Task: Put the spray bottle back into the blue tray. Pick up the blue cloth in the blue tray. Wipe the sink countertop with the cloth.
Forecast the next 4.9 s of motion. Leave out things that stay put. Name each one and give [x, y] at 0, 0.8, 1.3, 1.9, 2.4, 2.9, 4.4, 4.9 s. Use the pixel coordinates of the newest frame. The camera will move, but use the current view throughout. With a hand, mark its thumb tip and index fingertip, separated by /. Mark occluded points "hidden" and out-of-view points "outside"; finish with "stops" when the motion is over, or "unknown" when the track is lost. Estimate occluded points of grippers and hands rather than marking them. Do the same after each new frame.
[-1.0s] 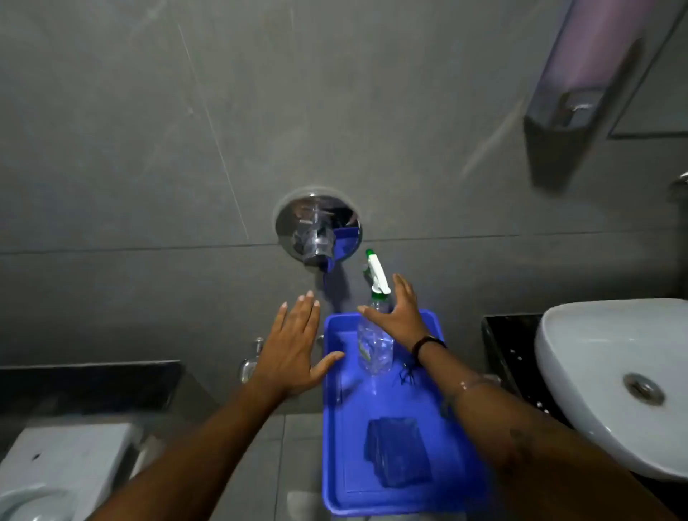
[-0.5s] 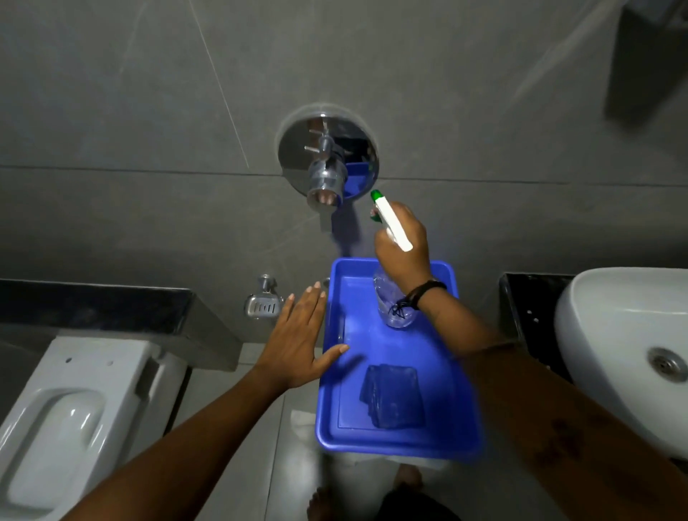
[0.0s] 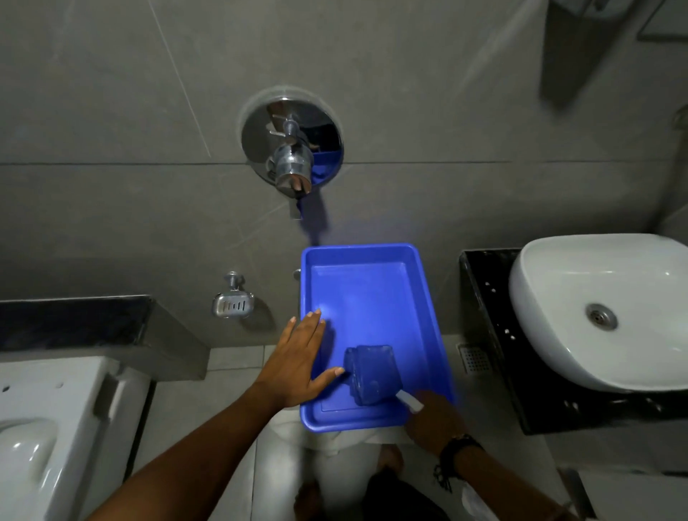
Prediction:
clear spray bottle with white and green nozzle: [441, 449] [435, 445] [442, 433] [358, 263] stops
blue cloth: [372, 374] [372, 374] [372, 374] [372, 374] [372, 373] [389, 369] [543, 385] [506, 332]
left hand: [341, 367]/[323, 320] [331, 359]/[314, 313] [335, 342]/[317, 295] [340, 321]/[318, 280] [361, 360]/[345, 361] [389, 362]/[385, 354] [601, 464]/[542, 376] [503, 381]/[511, 328]
right hand: [404, 416]/[401, 402] [405, 404]/[404, 399] [408, 347]/[399, 342] [362, 221]/[358, 206] [374, 360]/[396, 355] [390, 364]/[392, 363] [629, 333]/[623, 324] [631, 327]/[631, 320]

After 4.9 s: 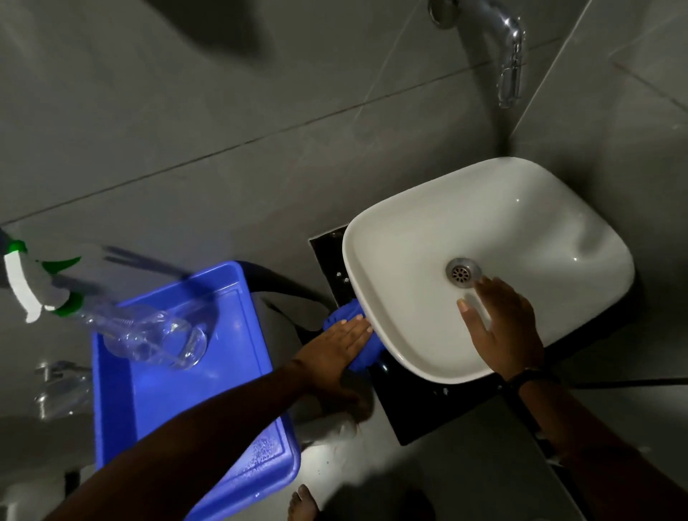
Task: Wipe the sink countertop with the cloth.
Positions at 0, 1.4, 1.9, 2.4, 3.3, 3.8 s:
blue cloth: [354, 335] [410, 413] [420, 425] [560, 364] [440, 433] [375, 481]
left hand: [360, 396]/[366, 323] [455, 488]/[416, 382] [444, 325]/[386, 282] [455, 313]/[388, 276] [443, 330]/[390, 286] [327, 448]/[328, 441]
right hand: [461, 301]/[473, 283] [475, 306]/[478, 289] [391, 461]/[402, 397] [529, 391]/[543, 350] [410, 498]/[420, 432] [379, 457]/[377, 451]

